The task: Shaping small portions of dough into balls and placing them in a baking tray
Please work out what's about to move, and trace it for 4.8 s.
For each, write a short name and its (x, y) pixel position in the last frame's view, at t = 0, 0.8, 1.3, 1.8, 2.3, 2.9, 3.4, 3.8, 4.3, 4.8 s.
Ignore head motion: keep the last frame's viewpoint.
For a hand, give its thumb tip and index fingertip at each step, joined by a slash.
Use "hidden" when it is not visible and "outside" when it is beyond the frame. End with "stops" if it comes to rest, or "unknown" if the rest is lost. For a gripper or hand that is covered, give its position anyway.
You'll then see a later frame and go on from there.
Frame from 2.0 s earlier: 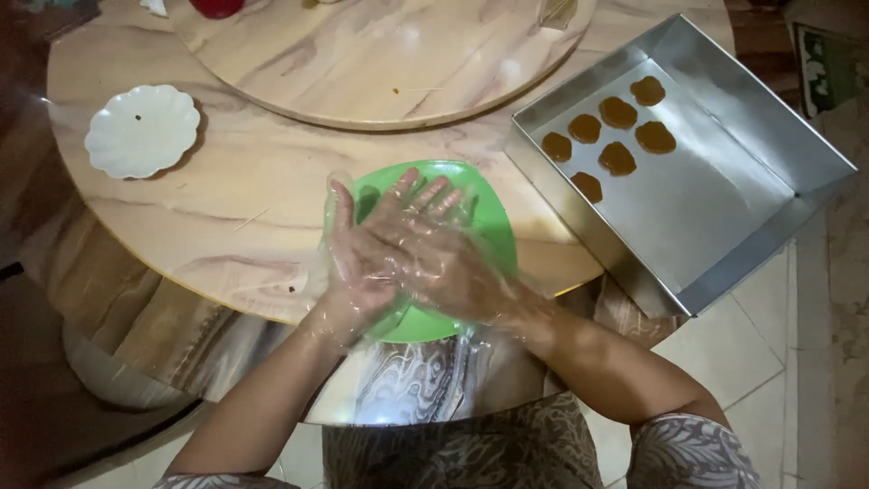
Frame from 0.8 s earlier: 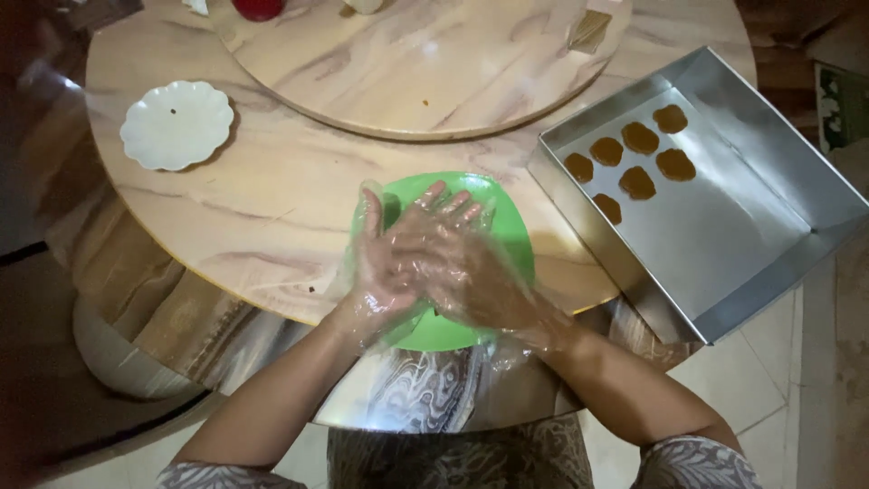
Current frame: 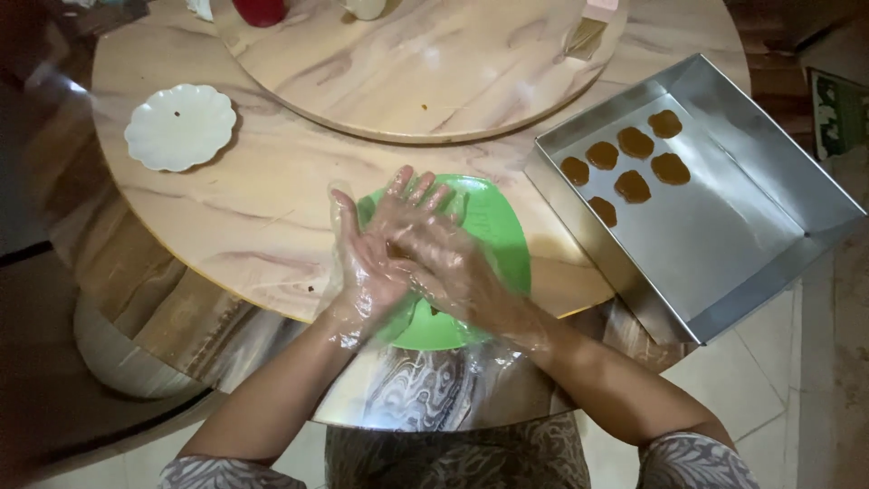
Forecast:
left hand: (335, 204)/(406, 167) (360, 205)/(430, 194) (337, 207)/(413, 177) (362, 188)/(447, 182) (355, 204)/(427, 191) (349, 193)/(433, 179) (360, 198)/(435, 189) (346, 193)/(428, 173) (363, 200)/(442, 193) (345, 202)/(428, 174)
right hand: (385, 267)/(379, 238) (407, 249)/(411, 253) (407, 253)/(400, 240) (416, 230)/(415, 221) (397, 261)/(407, 230) (402, 263)/(395, 246) (414, 252)/(409, 240) (426, 254)/(413, 228) (427, 262)/(432, 249) (474, 263)/(459, 209)

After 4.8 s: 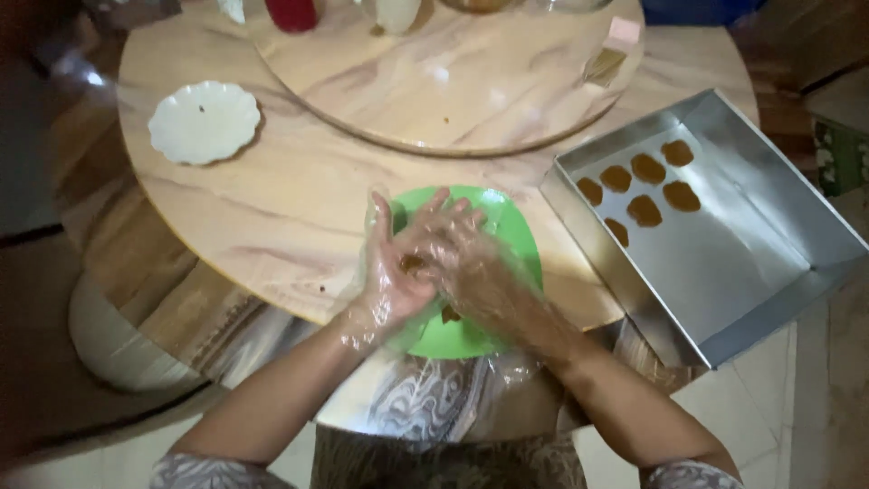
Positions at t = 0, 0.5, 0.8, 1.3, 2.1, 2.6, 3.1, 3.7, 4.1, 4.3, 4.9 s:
small brown dough piece: (411, 262) (424, 267) (430, 270) (432, 264) (434, 254) (441, 248) (449, 223) (458, 225) (459, 238) (465, 237) (469, 213)
left hand: (371, 199)/(452, 178) (375, 212)/(452, 177) (383, 207)/(458, 203) (406, 202)/(452, 212) (406, 179)/(473, 220) (413, 202)/(462, 214) (452, 192)/(466, 192) (471, 220)/(458, 208) (464, 219)/(461, 219) (466, 218)/(463, 216) (432, 180)/(464, 190)
right hand: (488, 270)/(479, 215) (441, 267)/(436, 255) (419, 270)/(420, 251) (427, 256)/(427, 245) (424, 256)/(422, 243) (431, 246)/(431, 236) (456, 212)/(455, 189) (456, 212)/(458, 195) (450, 223)/(455, 206) (455, 216)/(460, 204) (477, 204)/(484, 193)

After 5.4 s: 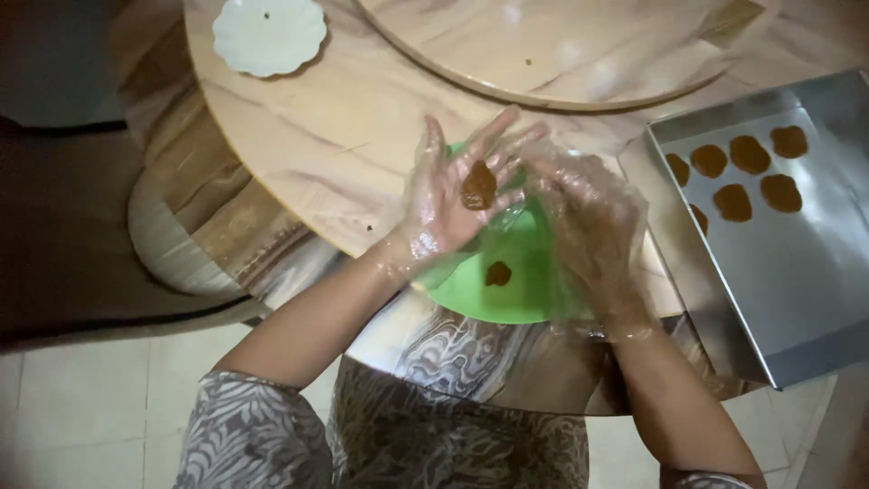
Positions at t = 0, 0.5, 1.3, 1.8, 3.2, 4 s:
small brown dough piece: (478, 186) (505, 202) (474, 216) (476, 218) hidden (472, 207)
left hand: (418, 113)/(520, 104) (443, 140)/(526, 127) (427, 144)/(521, 123) (422, 142)/(514, 125) (425, 134)/(515, 125) (426, 127)/(521, 118)
right hand: (514, 196)/(513, 192) (482, 217)/(499, 174) (491, 229)/(488, 215) (485, 224)/(478, 200) (461, 246)/(459, 187) (484, 230)/(475, 177)

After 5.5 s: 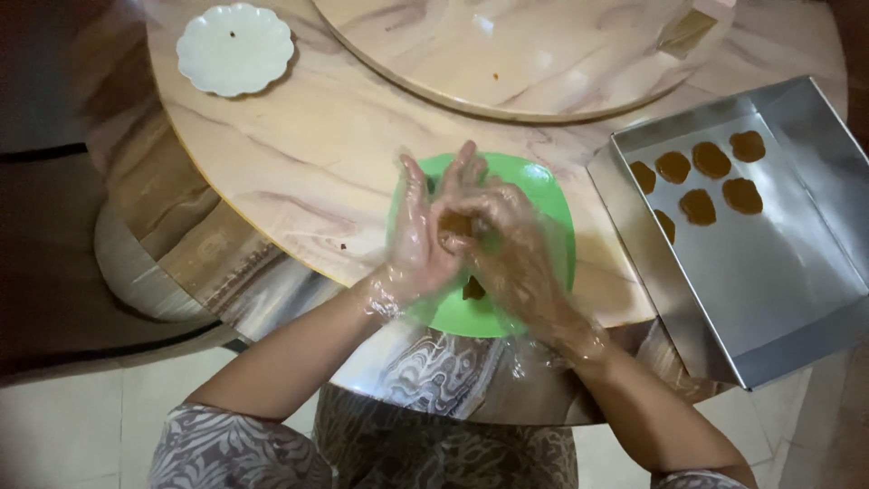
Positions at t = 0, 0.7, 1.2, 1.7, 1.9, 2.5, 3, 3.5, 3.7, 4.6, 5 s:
small brown dough piece: (456, 225) (456, 227) (455, 228) (457, 226) (457, 225) (459, 222) (450, 226) (439, 230) (435, 232) stops
left hand: (395, 153)/(470, 142) (378, 158)/(467, 134) (405, 155)/(501, 150) (401, 165)/(489, 158) (381, 156)/(475, 141) (403, 168)/(490, 150) (390, 161)/(483, 138) (381, 162)/(467, 136) (376, 159)/(465, 130) (388, 158)/(475, 133) (381, 155)/(481, 136)
right hand: (444, 240)/(454, 206) (417, 292)/(416, 228) (449, 245)/(445, 217) (472, 241)/(471, 234) (428, 261)/(427, 224) (456, 239)/(460, 210) (455, 248)/(448, 227) (408, 292)/(420, 219) (407, 297)/(417, 206) (392, 309)/(397, 220) (438, 284)/(423, 203)

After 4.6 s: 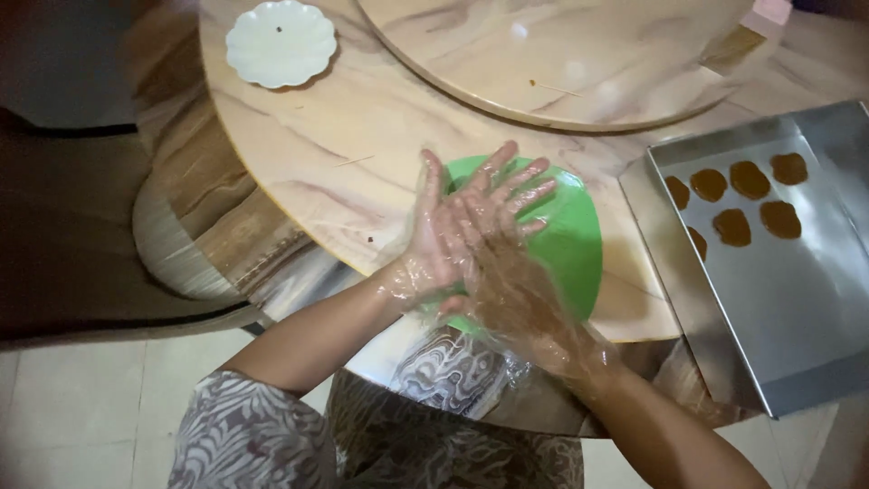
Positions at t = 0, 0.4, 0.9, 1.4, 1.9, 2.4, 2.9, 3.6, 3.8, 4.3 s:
small brown dough piece: (464, 238) (463, 239) (459, 221) (464, 232) (467, 234) (471, 239) (469, 242) (467, 245) (466, 246) (479, 251)
left hand: (425, 159)/(513, 140) (419, 156)/(519, 144) (410, 155)/(503, 135) (430, 144)/(540, 141) (428, 147)/(541, 151) (437, 148)/(555, 152) (412, 149)/(512, 131) (432, 156)/(530, 155) (437, 155)/(537, 158) (447, 158)/(546, 164)
right hand: (418, 307)/(430, 220) (465, 286)/(457, 206) (438, 295)/(453, 222) (506, 256)/(476, 247) (489, 273)/(467, 252) (484, 273)/(464, 249) (457, 313)/(444, 227) (467, 263)/(465, 230) (465, 271)/(466, 229) (478, 253)/(490, 237)

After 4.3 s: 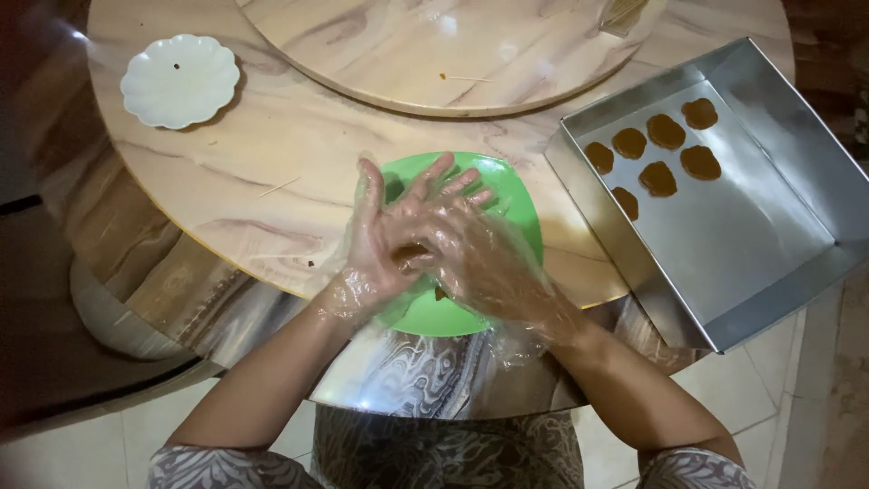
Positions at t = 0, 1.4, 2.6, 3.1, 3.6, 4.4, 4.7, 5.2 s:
small brown dough piece: (409, 254) hidden (388, 241) (387, 230) (405, 254) hidden hidden (390, 234)
left hand: (355, 168)/(455, 155) (326, 168)/(418, 132) (320, 171)/(410, 131) (310, 151)/(406, 118) (347, 169)/(452, 148) (377, 176)/(459, 167) (361, 174)/(451, 155) (344, 167)/(426, 140)
right hand: (408, 256)/(418, 238) (374, 321)/(366, 244) (381, 301)/(381, 205) (432, 238)/(413, 191) (400, 252)/(390, 221) (417, 229)/(436, 225) (422, 248)/(404, 234) (393, 266)/(395, 251)

